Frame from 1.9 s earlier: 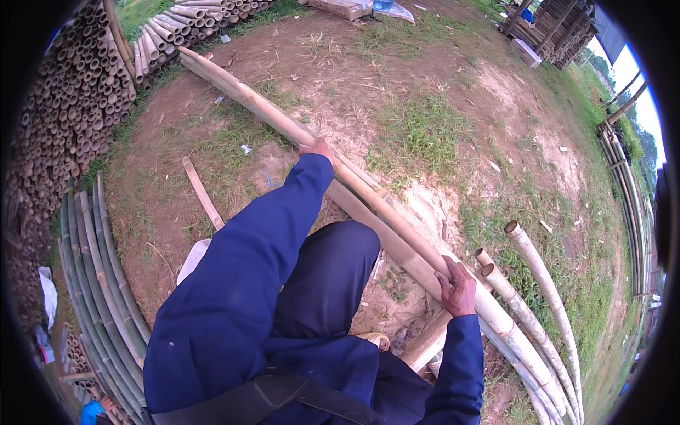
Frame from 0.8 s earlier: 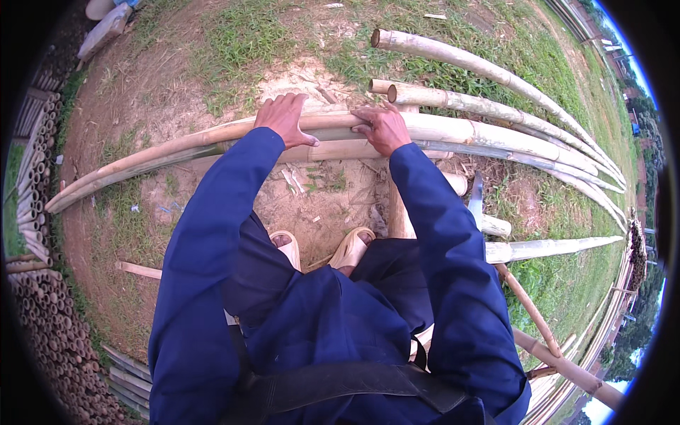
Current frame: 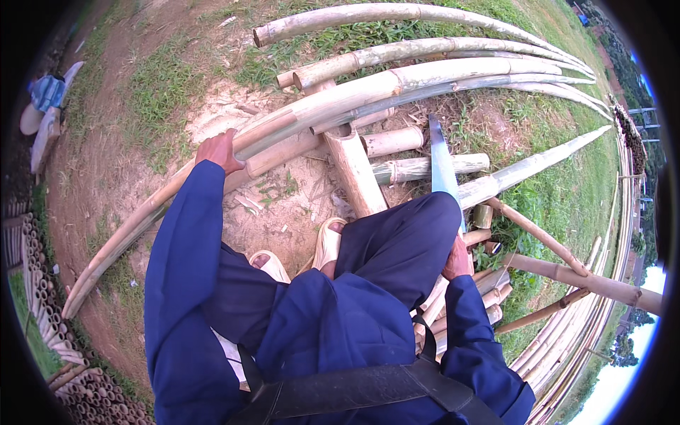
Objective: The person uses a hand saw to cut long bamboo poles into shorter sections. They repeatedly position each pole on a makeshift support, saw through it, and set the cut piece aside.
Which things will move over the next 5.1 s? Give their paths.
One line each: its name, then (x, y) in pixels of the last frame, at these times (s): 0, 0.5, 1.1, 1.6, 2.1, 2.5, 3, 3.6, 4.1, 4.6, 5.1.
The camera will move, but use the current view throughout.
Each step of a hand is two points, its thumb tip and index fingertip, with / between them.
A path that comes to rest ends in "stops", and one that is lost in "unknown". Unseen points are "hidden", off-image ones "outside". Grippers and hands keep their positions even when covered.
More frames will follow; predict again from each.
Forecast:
hand saw with orange handle: (443, 173) (491, 184) (350, 176) (337, 175) (330, 163) (324, 169) (305, 190) (316, 213) (319, 207) (315, 209) (282, 138)
long thick bamboo pole: (329, 105) (329, 106) (329, 105) (329, 107) (326, 107) (321, 110) (307, 112) (306, 116) (306, 115) (302, 115) (307, 113)
long thin bamboo measuring strip: (170, 188) (172, 186) (173, 187) (176, 183) (173, 186) (171, 191) (166, 191) (165, 195) (165, 194) (164, 196) (181, 178)
left hand: (241, 164)/(232, 133) (245, 161)/(234, 138) (246, 161)/(235, 136) (246, 163)/(235, 136) (246, 161)/(235, 138) (240, 166)/(231, 142) (226, 172)/(218, 144) (227, 173)/(216, 146) (225, 174)/(217, 146) (224, 174)/(214, 147) (227, 172)/(218, 141)
right hand: (440, 247)/(445, 232) (484, 233)/(489, 231) (379, 243)/(380, 234) (353, 244)/(355, 231) (348, 229)/(349, 218) (339, 239)/(341, 229) (323, 258)/(325, 246) (328, 275)/(328, 261) (337, 276)/(336, 262) (331, 274)/(329, 263) (291, 188)/(299, 185)

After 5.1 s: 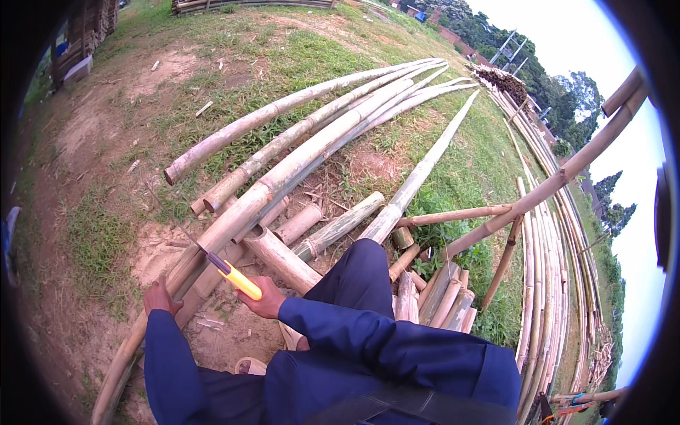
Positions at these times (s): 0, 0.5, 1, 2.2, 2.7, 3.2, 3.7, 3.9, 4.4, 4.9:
hand saw with orange handle: (210, 256) (200, 256) (207, 254) (245, 281) (244, 284) (269, 302) (270, 303) (219, 257) (240, 279) (272, 303)
long thin bamboo measuring strip: (142, 324) (143, 361) (157, 406) stops
left hand: (179, 306)/(161, 281) (187, 314)/(174, 300) (197, 289)/(174, 272) stops
right hand: (234, 294)/(239, 289) (231, 294)/(235, 288) (234, 294)/(237, 290) (287, 327)/(282, 318) (285, 328)/(280, 320) (312, 342)/(305, 333) (318, 347)/(310, 335) (258, 306)/(258, 300) (283, 323)/(280, 315) (318, 349)/(313, 340)

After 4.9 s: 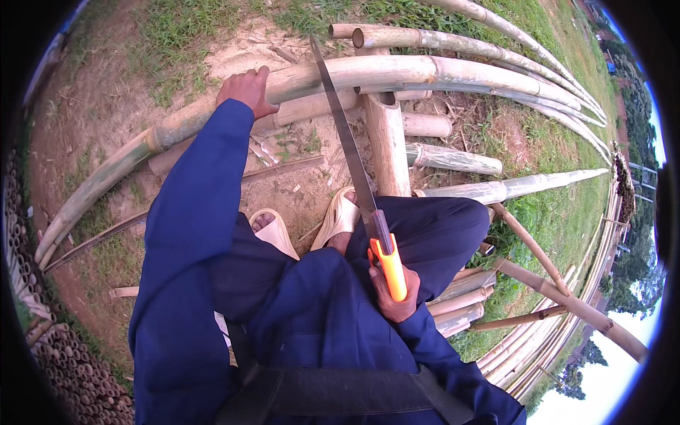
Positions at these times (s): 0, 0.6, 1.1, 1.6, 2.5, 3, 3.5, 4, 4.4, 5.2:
hand saw with orange handle: (360, 183) (351, 144) (358, 177) (360, 182) (336, 104) (333, 77) (335, 90) (335, 79) (359, 171) (330, 81)
right hand: (368, 265)/(370, 252) (358, 215)/(360, 205) (366, 254)/(368, 239) (369, 260)/(373, 239) (344, 175)/(347, 173) (339, 144)/(343, 147) (340, 160)/(344, 158) (344, 154)/(347, 157) (368, 244)/(370, 229) (339, 152)/(342, 152)

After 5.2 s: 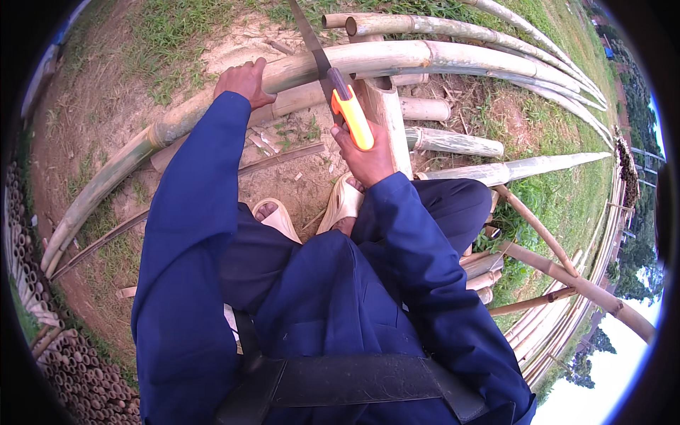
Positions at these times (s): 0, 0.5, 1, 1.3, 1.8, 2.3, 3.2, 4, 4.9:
hand saw with orange handle: (326, 72) (325, 63) (328, 67) (358, 170) (356, 158) (349, 144) (332, 86) (353, 153) (335, 113)
right hand: (339, 141)/(342, 141) (335, 130)/(339, 133) (341, 137)/(345, 138) (373, 249)/(375, 232) (366, 229)/(367, 214) (362, 215)/(363, 200) (339, 148)/(343, 147) (365, 228)/(367, 212) (348, 177)/(351, 173)

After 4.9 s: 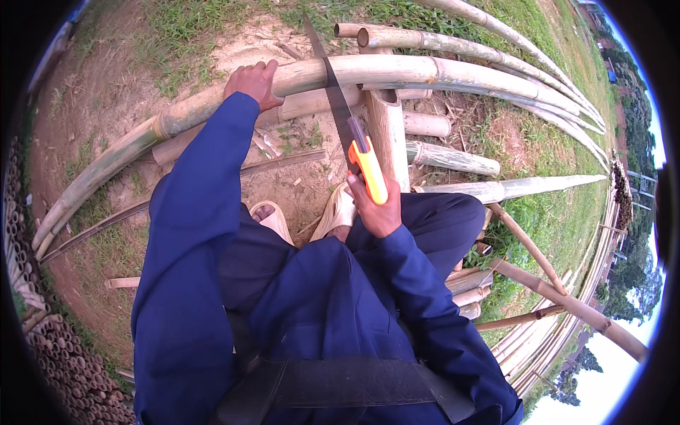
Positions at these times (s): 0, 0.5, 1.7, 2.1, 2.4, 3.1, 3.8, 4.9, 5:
hand saw with orange handle: (344, 121) (342, 100) (356, 153) (343, 74) (358, 151) (341, 88) (338, 96) (339, 98) (353, 148)
right hand: (351, 185)/(354, 181) (346, 164)/(350, 165) (361, 219)/(363, 211) (342, 130)/(345, 135) (376, 222)/(374, 217) (358, 141)/(359, 152) (341, 156)/(346, 159) (343, 156)/(347, 161) (361, 214)/(362, 207)

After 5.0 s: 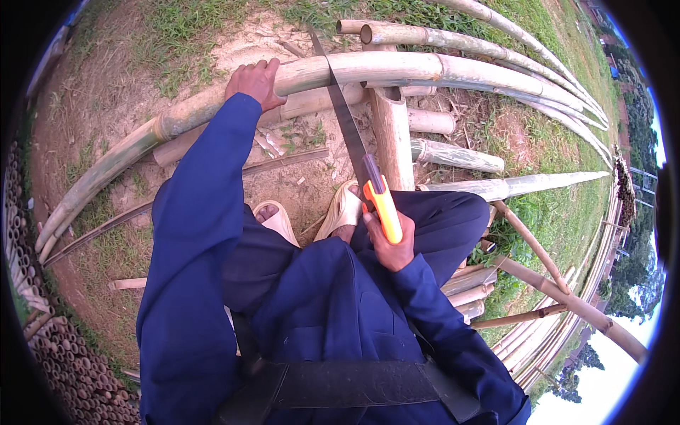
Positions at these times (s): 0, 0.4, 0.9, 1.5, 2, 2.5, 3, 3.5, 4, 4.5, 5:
hand saw with orange handle: (355, 147) (339, 77) (339, 74) (340, 98) (339, 86) (342, 100) (342, 92) (343, 95) (358, 137) (352, 126) (351, 110)
right hand: (364, 215)/(366, 207) (343, 139)/(346, 144) (343, 139)/(346, 144) (347, 162)/(350, 163) (338, 139)/(344, 144) (342, 159)/(346, 161) (347, 151)/(351, 158) (350, 153)/(351, 148) (367, 199)/(370, 191) (357, 186)/(359, 183) (359, 173)/(361, 173)

